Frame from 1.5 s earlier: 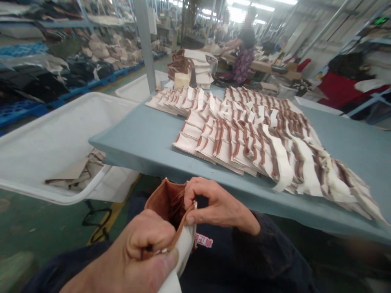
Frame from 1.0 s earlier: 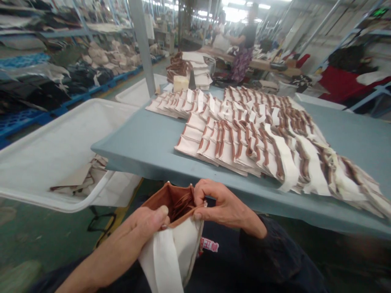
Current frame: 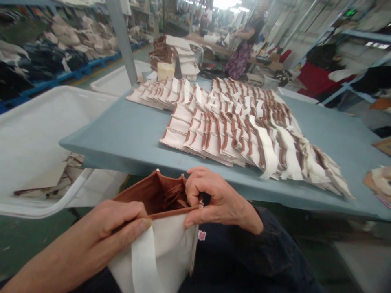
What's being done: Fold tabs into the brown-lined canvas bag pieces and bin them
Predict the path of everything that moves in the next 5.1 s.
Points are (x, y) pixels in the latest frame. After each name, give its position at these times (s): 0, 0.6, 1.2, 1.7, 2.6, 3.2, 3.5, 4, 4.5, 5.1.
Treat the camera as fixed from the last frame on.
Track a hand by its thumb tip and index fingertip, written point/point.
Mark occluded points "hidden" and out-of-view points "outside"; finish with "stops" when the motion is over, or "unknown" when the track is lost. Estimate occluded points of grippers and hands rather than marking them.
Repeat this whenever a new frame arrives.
brown-lined canvas bag piece: (160, 233) (148, 239) (169, 240) (161, 242) (146, 252) (141, 253) (142, 253) (142, 258) stops
left hand: (147, 218)/(123, 244) (115, 211)/(91, 235) (174, 215)/(163, 220) (166, 213)/(165, 223) (140, 212)/(145, 228) (142, 214)/(137, 236) (145, 218)/(140, 240) (148, 233)/(133, 242) (143, 225)/(137, 244) (135, 218)/(142, 230)
right hand: (173, 235)/(197, 209) (169, 238)/(180, 230) (157, 224)/(184, 212) (159, 225)/(175, 213) (149, 217)/(160, 218) (150, 225)/(157, 227) (148, 224)/(159, 226) (146, 223)/(156, 227) (140, 242)/(157, 232) (153, 224)/(168, 227)

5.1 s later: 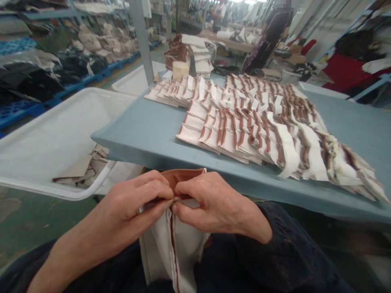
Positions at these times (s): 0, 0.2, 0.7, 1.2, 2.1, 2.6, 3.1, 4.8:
brown-lined canvas bag piece: (173, 232) (176, 231) (185, 223) (194, 220) (176, 230) (186, 225) (186, 219) (182, 221)
left hand: (165, 198)/(171, 208) (168, 200)/(174, 211) (174, 199)/(186, 198) (182, 206)/(194, 192) (159, 233)/(175, 211) (166, 226)/(189, 201) unknown
right hand: (178, 206)/(193, 209) (179, 208)/(196, 211) (181, 204)/(195, 207) (186, 186)/(199, 203) (172, 217)/(172, 231) (175, 203)/(188, 214) (191, 206)/(196, 213) (202, 200)/(202, 197)

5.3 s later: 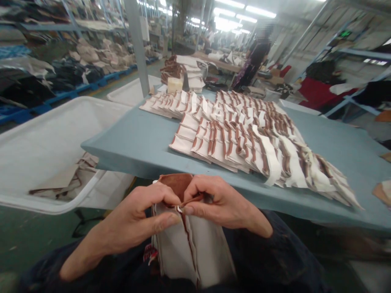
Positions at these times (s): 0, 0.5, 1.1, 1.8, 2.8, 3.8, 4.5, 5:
brown-lined canvas bag piece: (188, 236) (191, 237) (189, 234) (193, 226) (186, 227) (199, 224) (191, 225) (186, 225)
left hand: (182, 212)/(178, 215) (180, 207)/(181, 216) (174, 205)/(175, 217) (181, 200)/(181, 212) (174, 195)/(174, 206) (176, 202)/(197, 201) (181, 202)/(179, 213) (176, 206)/(169, 220)
right hand: (175, 213)/(188, 211) (179, 209)/(187, 205) (181, 202)/(182, 206) (192, 197)/(190, 206) (181, 202)/(180, 199) (195, 198)/(198, 201) (193, 204)/(195, 208) (188, 206)/(186, 213)

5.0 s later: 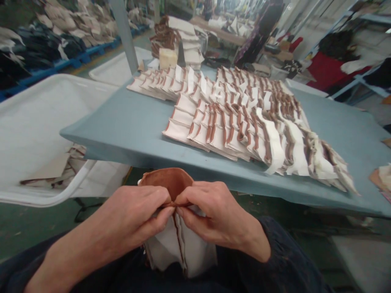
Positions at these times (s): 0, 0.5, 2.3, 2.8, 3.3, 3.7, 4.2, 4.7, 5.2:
brown-lined canvas bag piece: (178, 227) (159, 250) (169, 234) (168, 225) (175, 225) (174, 223) (168, 225) (163, 226) (166, 229)
left hand: (166, 204)/(159, 220) (153, 266)/(138, 273) (138, 204)/(142, 215) (160, 208)/(153, 220) (166, 203)/(167, 214) (167, 193)/(166, 201) (163, 194)/(163, 199) (160, 197)/(159, 209) (159, 199)/(156, 216)
right hand: (180, 206)/(179, 214) (151, 280)/(173, 244) (180, 213)/(197, 208) (165, 204)/(179, 204) (171, 198)/(184, 199) (167, 211)/(170, 190) (169, 206)/(184, 202) (157, 201)/(184, 196) (162, 200)/(187, 200)

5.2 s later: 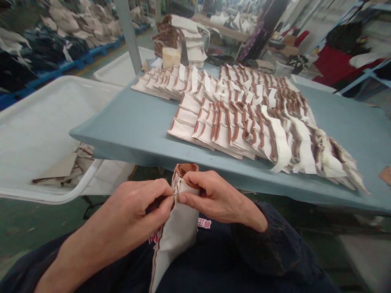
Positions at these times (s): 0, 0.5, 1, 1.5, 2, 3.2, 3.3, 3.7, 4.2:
left hand: (169, 196)/(167, 212) (173, 200)/(165, 217) (170, 204)/(169, 225) (170, 199)/(170, 205) (165, 196)/(164, 209) (170, 198)/(167, 209) (167, 198)/(165, 211) (166, 198)/(163, 213) (170, 198)/(169, 210)
right hand: (173, 197)/(197, 198) (168, 205)/(190, 199) (185, 203)/(194, 204) (177, 200)/(186, 200) (178, 201)/(186, 202) (176, 196)/(180, 201) (175, 197)/(179, 203) (175, 201)/(179, 206) (178, 205)/(181, 207)

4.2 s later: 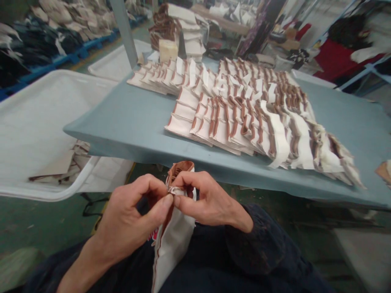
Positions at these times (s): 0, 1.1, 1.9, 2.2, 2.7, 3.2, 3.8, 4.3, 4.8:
brown-lined canvas bag piece: (176, 225) (172, 211) (175, 213) (174, 213) (170, 218) (173, 225) (171, 225) (172, 219) (167, 219)
left hand: (165, 193)/(164, 206) (171, 180)/(172, 192) (170, 182)/(174, 196) (167, 187)/(171, 202) (166, 191)/(173, 207) (168, 193)/(175, 206) (177, 192)/(168, 209) (170, 180)/(166, 197) (166, 183)/(157, 206)
right hand: (174, 201)/(177, 203) (178, 178)/(175, 184) (174, 183)/(175, 187) (177, 186)/(177, 190) (174, 194)/(173, 194) (174, 193)/(178, 191) (162, 200)/(177, 191) (161, 196)/(172, 198) (160, 202)/(176, 209)

